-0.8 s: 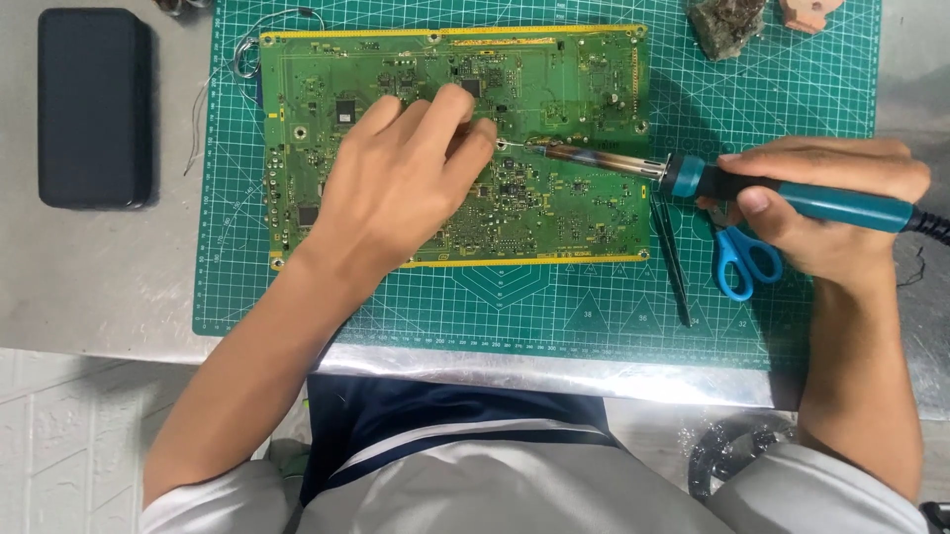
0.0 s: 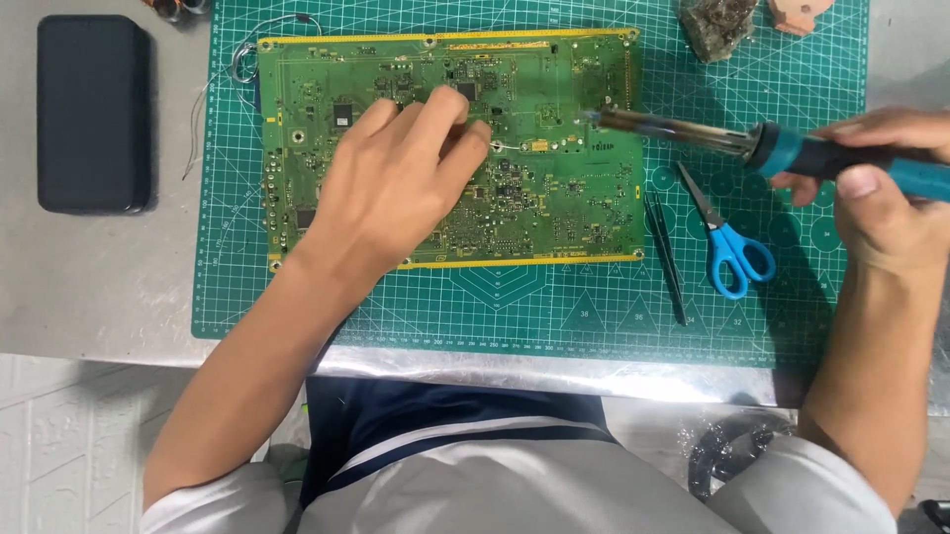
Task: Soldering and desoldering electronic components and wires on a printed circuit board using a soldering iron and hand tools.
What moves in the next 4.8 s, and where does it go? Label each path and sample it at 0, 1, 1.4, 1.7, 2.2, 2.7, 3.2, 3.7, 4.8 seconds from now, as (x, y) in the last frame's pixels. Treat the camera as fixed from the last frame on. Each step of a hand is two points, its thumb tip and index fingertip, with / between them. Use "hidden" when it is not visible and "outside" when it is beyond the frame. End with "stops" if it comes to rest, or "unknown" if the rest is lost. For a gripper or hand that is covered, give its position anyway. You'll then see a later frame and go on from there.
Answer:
teal soldering iron: (802, 154) (715, 178) (715, 177) (714, 177) (713, 175) (719, 175) (718, 173) (731, 173) (739, 177)
black tweezers: (668, 261) (668, 261) (668, 261) (668, 261) (668, 261) (668, 261) (668, 261) (668, 261) (490, 68)
coil of solder wire: (500, 145) (508, 146) (512, 146) (517, 145) (522, 146) (494, 126) (411, 121) (329, 116) (329, 116)
left hand: (434, 124)/(465, 133) (443, 118)/(475, 135) (452, 117)/(480, 132) (454, 117)/(485, 132) (459, 120)/(491, 133) (473, 111)/(454, 125) (400, 75)/(375, 55) (646, 282)/(665, 270) (500, 86)/(494, 75)
right hand: (834, 181)/(831, 139) (734, 186)/(738, 156) (733, 183)/(735, 156) (733, 187)/(736, 155) (733, 187)/(734, 154) (736, 187)/(735, 156) (740, 186)/(739, 153) (757, 182)/(749, 150) (766, 182)/(763, 153)

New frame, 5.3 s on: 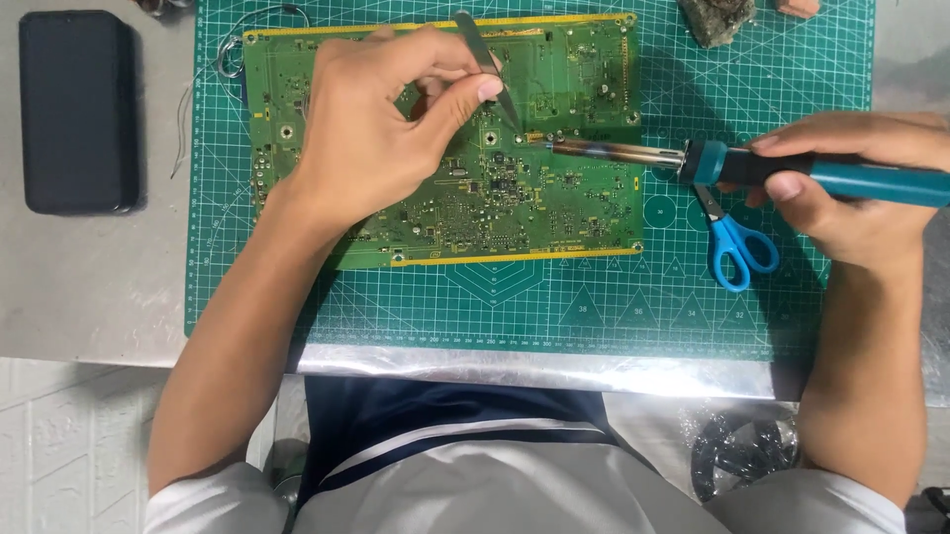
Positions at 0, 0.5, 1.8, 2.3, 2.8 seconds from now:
teal soldering iron: (741, 168) (720, 167) stops
right hand: (768, 174)/(765, 143) (743, 177)/(742, 147) stops

